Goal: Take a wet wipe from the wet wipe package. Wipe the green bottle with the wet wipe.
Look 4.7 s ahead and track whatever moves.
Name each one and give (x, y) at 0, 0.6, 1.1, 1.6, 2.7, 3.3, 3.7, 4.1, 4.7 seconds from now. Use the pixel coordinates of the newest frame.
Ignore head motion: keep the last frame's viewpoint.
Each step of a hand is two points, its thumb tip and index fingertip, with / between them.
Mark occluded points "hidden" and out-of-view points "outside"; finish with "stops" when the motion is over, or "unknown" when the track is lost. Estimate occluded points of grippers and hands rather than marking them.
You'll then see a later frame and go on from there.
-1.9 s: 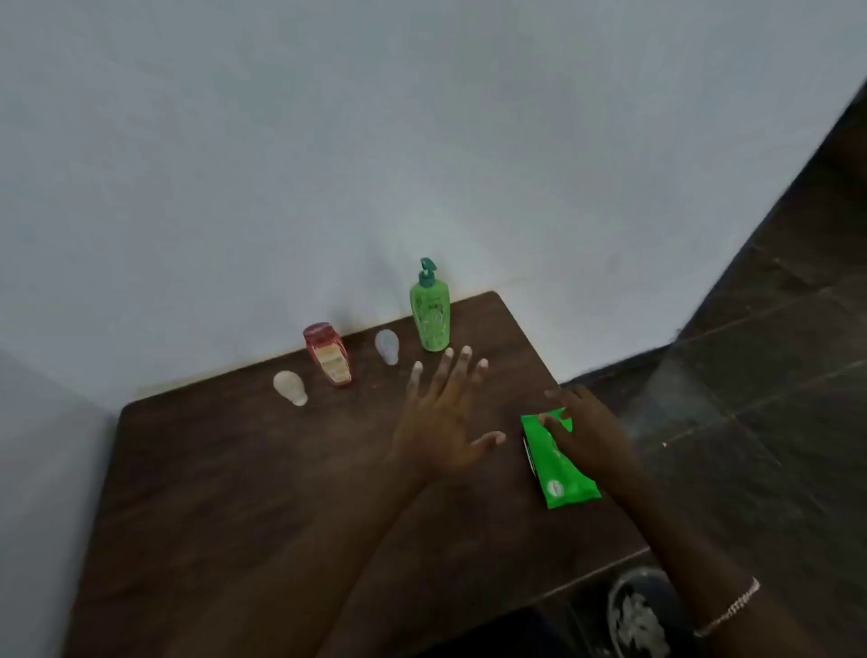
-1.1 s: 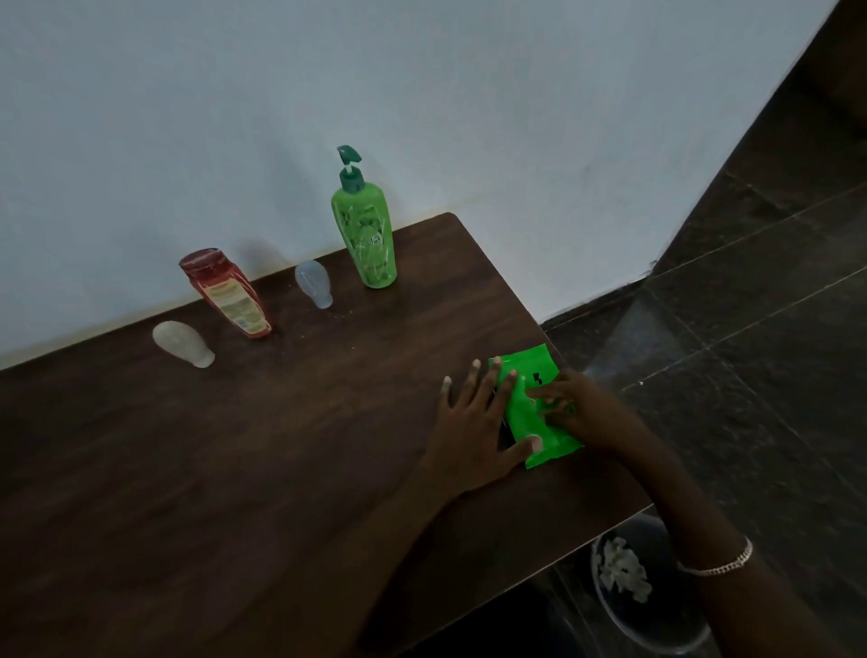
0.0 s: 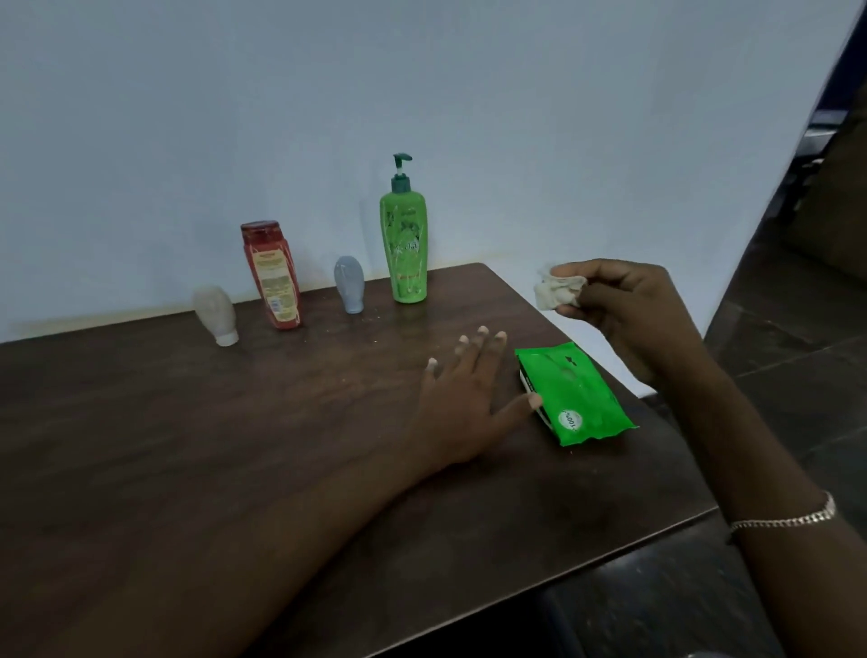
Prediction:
green pump bottle: (405, 243) (405, 243) (407, 244) (393, 250) (358, 359) (358, 362) (357, 364) (360, 359) (367, 358)
white wet wipe: (558, 289) (456, 251) (450, 253) (447, 269) (427, 339) (416, 342) (391, 356) (338, 380) (294, 403)
left hand: (536, 392)/(500, 331) (383, 244)/(394, 210) (402, 191)/(406, 176) (389, 204)/(383, 192) (295, 389)/(288, 375) (299, 392)/(302, 390) (295, 392)/(300, 387) (297, 396)/(302, 389) (294, 398)/(301, 377)
right hand: (574, 293)/(556, 278) (458, 254)/(456, 251) (454, 255)/(450, 252) (448, 267)/(448, 265) (423, 338)/(429, 326) (423, 343)/(418, 332) (399, 358)/(394, 350) (350, 387)/(336, 369) (293, 405)/(296, 395)

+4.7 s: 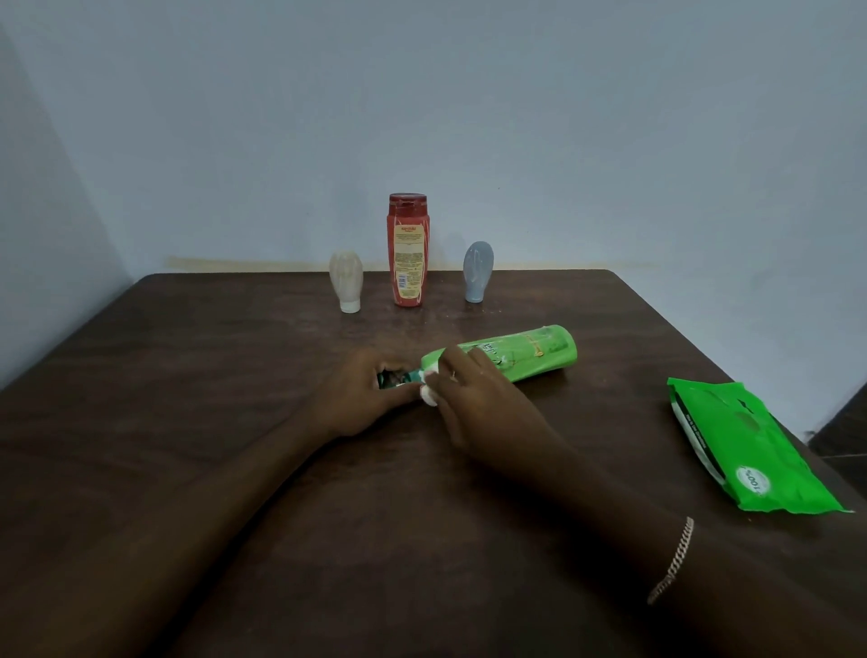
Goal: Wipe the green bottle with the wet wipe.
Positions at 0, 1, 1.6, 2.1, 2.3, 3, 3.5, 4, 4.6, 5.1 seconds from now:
green pump bottle: (496, 354) (503, 357) (501, 354) (478, 364) (474, 363) (477, 362) (487, 374) (485, 378) (488, 371) (487, 369)
white wet wipe: (429, 388) (445, 379) (454, 389) (467, 378) (473, 383) (463, 387) (494, 368) (487, 364) (524, 365) (533, 356)
right hand: (430, 391)/(430, 380) (461, 399)/(447, 377) (476, 408)/(460, 392) (469, 384)/(464, 362) (483, 398)/(467, 378) (471, 394)/(465, 380) (506, 378)/(495, 369) (500, 372)/(490, 366) (537, 360)/(527, 363) (545, 352)/(531, 351)

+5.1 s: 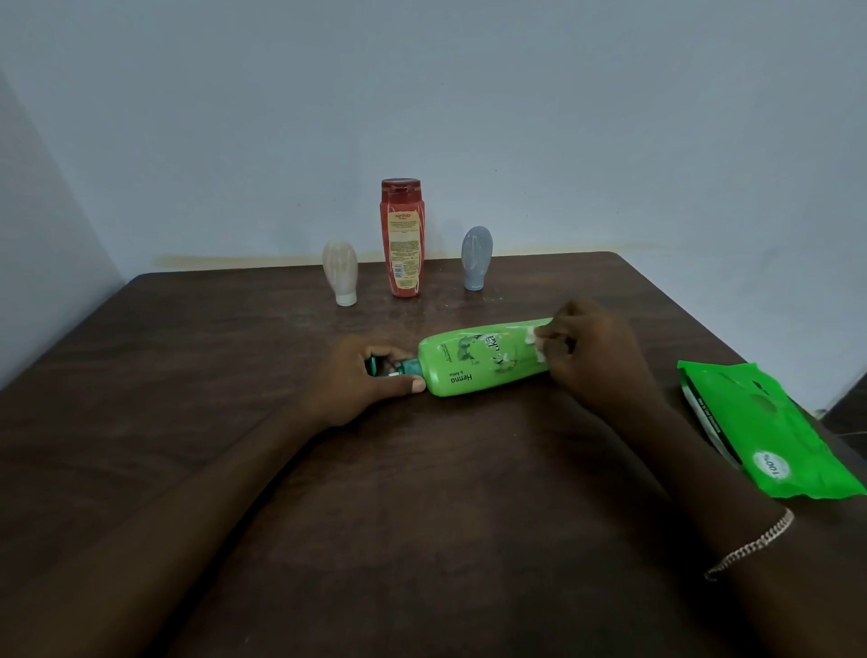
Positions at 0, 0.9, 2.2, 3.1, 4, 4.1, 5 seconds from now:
green pump bottle: (489, 357) (486, 347) (486, 350) (470, 357) (502, 334) (503, 332) (499, 340)
white wet wipe: (536, 342) (563, 331) (529, 327) (478, 335) (435, 346) (440, 352) (420, 340)
right hand: (549, 337)/(534, 336) (573, 328)/(572, 324) (532, 328)/(522, 315) (482, 340)/(473, 321) (439, 358)/(433, 335) (445, 366)/(439, 344) (438, 383)/(422, 339)

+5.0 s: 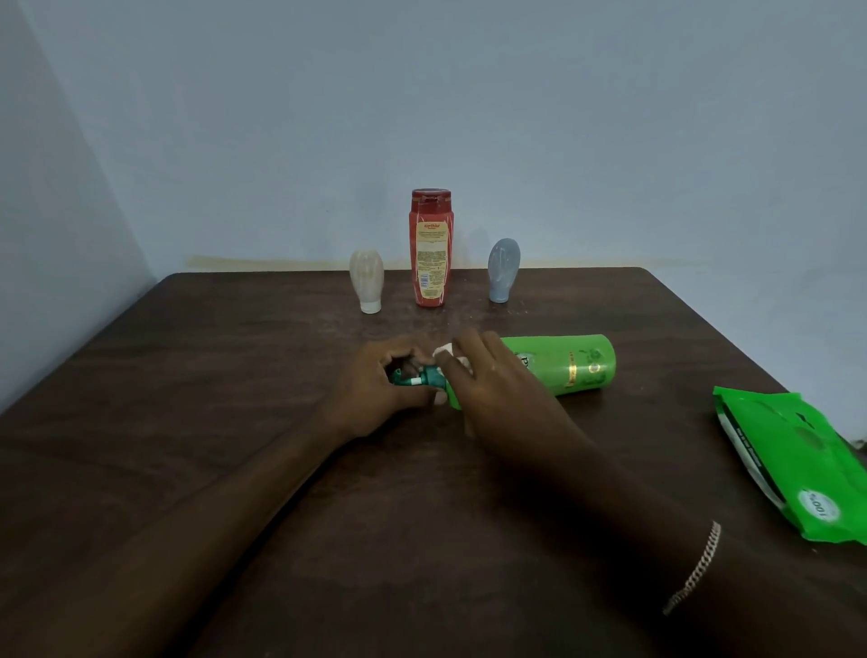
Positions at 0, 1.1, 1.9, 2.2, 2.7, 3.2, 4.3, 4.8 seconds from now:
green pump bottle: (528, 358) (515, 361) (505, 355) (540, 351) (506, 352) (506, 351) (503, 358) (502, 358)
white wet wipe: (447, 354) (571, 331) (551, 333) (457, 356) (574, 333) (580, 333) (539, 345) (536, 341)
left hand: (443, 394)/(438, 369) (438, 388)/(436, 357) (433, 386)/(431, 349) (432, 386)/(431, 356) (434, 381)/(430, 350) (440, 364)/(436, 351) (438, 383)/(434, 346) (439, 384)/(431, 348)
right hand: (464, 399)/(450, 353) (588, 345)/(574, 330) (562, 340)/(561, 342) (470, 379)/(452, 343) (587, 332)/(575, 323) (586, 326)/(587, 325) (554, 346)/(541, 348) (553, 341)/(554, 355)

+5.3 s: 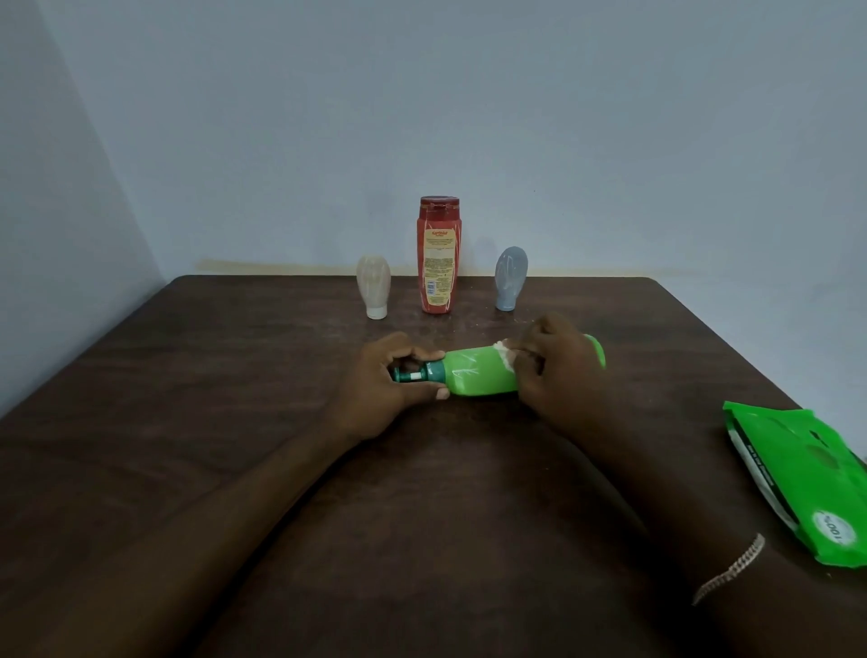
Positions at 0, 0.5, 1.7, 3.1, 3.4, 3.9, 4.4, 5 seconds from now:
green pump bottle: (504, 372) (551, 363) (534, 361) (553, 362) (566, 363) (545, 364) (546, 355) (491, 376)
white wet wipe: (505, 354) (451, 366) (461, 378) (454, 362) (458, 355) (452, 364) (466, 373) (491, 355)
left hand: (445, 393)/(439, 356) (448, 393)/(441, 362) (452, 397)/(440, 369) (471, 412)/(467, 362) (475, 412)/(472, 361) (466, 411)/(474, 365) (461, 410)/(464, 355) (456, 406)/(460, 356)
right hand: (520, 351)/(515, 357) (462, 370)/(449, 358) (465, 394)/(470, 390) (468, 370)/(457, 355) (474, 359)/(462, 348) (456, 387)/(454, 381) (478, 388)/(469, 379) (500, 359)/(490, 351)

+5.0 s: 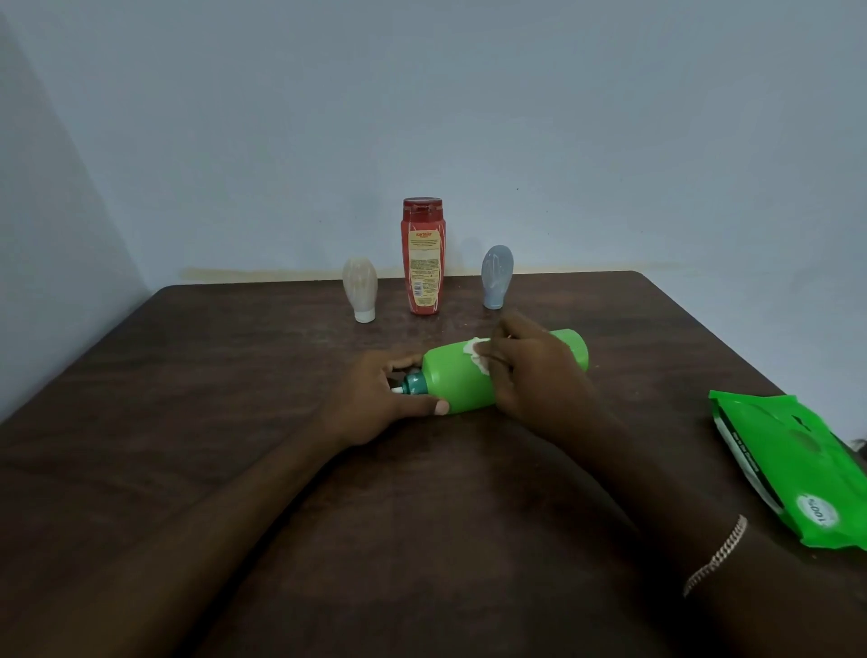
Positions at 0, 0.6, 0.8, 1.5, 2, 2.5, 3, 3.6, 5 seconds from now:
green pump bottle: (478, 374) (493, 371) (483, 373) (492, 369) (495, 369) (495, 369) (494, 365) (493, 362) (548, 352)
white wet wipe: (477, 354) (512, 355) (491, 353) (527, 344) (567, 339) (559, 358) (573, 343) (534, 340) (449, 362)
right hand: (487, 357)/(476, 350) (520, 361)/(506, 354) (503, 363)/(493, 361) (545, 344)/(525, 339) (588, 337)/(567, 333) (565, 370)/(565, 363) (577, 348)/(576, 342) (544, 341)/(528, 333) (468, 379)/(444, 356)

